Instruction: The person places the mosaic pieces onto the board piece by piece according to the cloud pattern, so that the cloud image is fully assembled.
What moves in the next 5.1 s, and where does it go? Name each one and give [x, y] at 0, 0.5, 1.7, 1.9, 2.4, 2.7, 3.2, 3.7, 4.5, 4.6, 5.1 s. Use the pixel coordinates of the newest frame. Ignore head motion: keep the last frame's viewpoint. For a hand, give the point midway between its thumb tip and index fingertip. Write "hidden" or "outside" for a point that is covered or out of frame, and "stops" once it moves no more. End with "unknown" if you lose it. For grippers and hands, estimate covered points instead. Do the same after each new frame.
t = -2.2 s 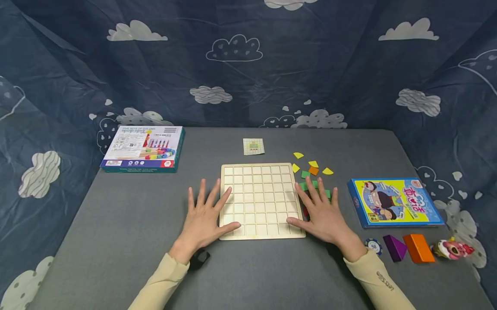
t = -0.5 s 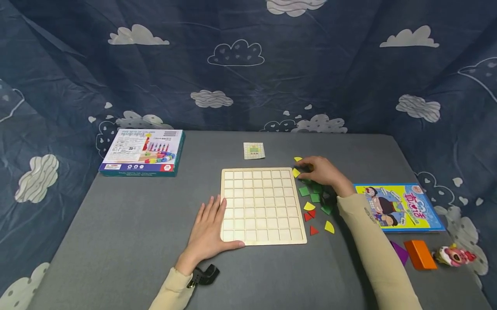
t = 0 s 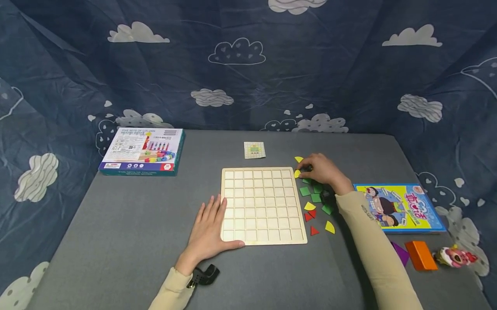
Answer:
yellow quarter-circle tile: [297, 173] [299, 172] [287, 171] [274, 176] [252, 181] stops
right hand: [303, 173] [305, 172] [294, 171] [281, 176] [260, 181] [257, 181] [256, 181] [257, 179] [259, 181] [263, 179] [303, 171]

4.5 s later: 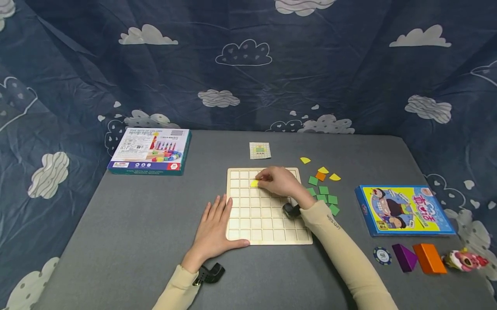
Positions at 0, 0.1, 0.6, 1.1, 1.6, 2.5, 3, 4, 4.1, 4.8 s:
orange square tile: [321, 177] [321, 177] [321, 177] [321, 177] [320, 175] [320, 175] [318, 172] [274, 180] [272, 181] [264, 182]
right hand: [264, 181] [269, 179] [309, 172] [328, 173] [329, 177] [329, 176] [327, 172] [281, 178] [279, 179] [272, 180]

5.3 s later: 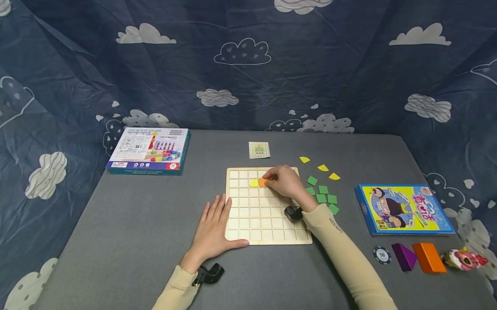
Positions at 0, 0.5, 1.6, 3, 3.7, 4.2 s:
yellow quarter-circle tile: [304, 159] [304, 159] hidden [304, 160] [302, 164] [294, 169]
right hand: [270, 180] [270, 180] [298, 164] [312, 162] [309, 165] [300, 172]

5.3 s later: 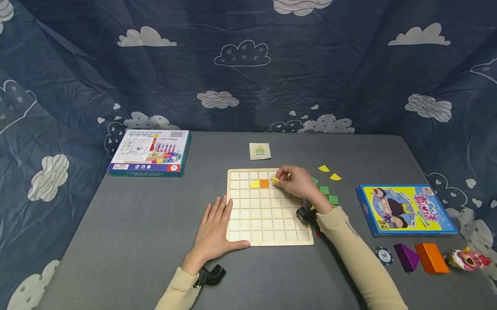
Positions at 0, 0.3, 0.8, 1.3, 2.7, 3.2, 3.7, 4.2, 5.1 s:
right hand: [283, 181] [281, 182] [279, 182] [279, 181] [288, 183] [309, 172] [323, 166] [327, 167] [326, 171]

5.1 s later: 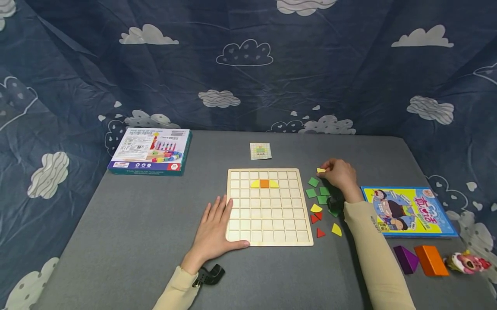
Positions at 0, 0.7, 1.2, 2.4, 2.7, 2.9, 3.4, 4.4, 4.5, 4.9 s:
yellow quarter-circle tile: [321, 171] [312, 168] [276, 178] [246, 193] stops
right hand: [327, 171] [314, 168] [279, 178] [253, 191] [253, 191] [254, 191] [254, 191] [284, 183] [291, 182] [314, 185]

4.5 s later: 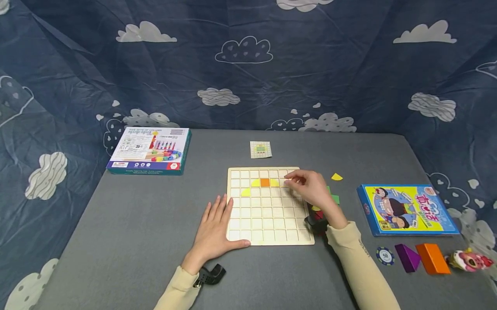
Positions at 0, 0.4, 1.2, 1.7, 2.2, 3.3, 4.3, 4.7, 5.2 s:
green square tile: [312, 192] [312, 192] [311, 191] [312, 192] [312, 193] [284, 192] [257, 193] stops
right hand: [292, 181] [315, 184] [319, 191] [318, 191] [320, 192] [291, 192] [265, 191] stops

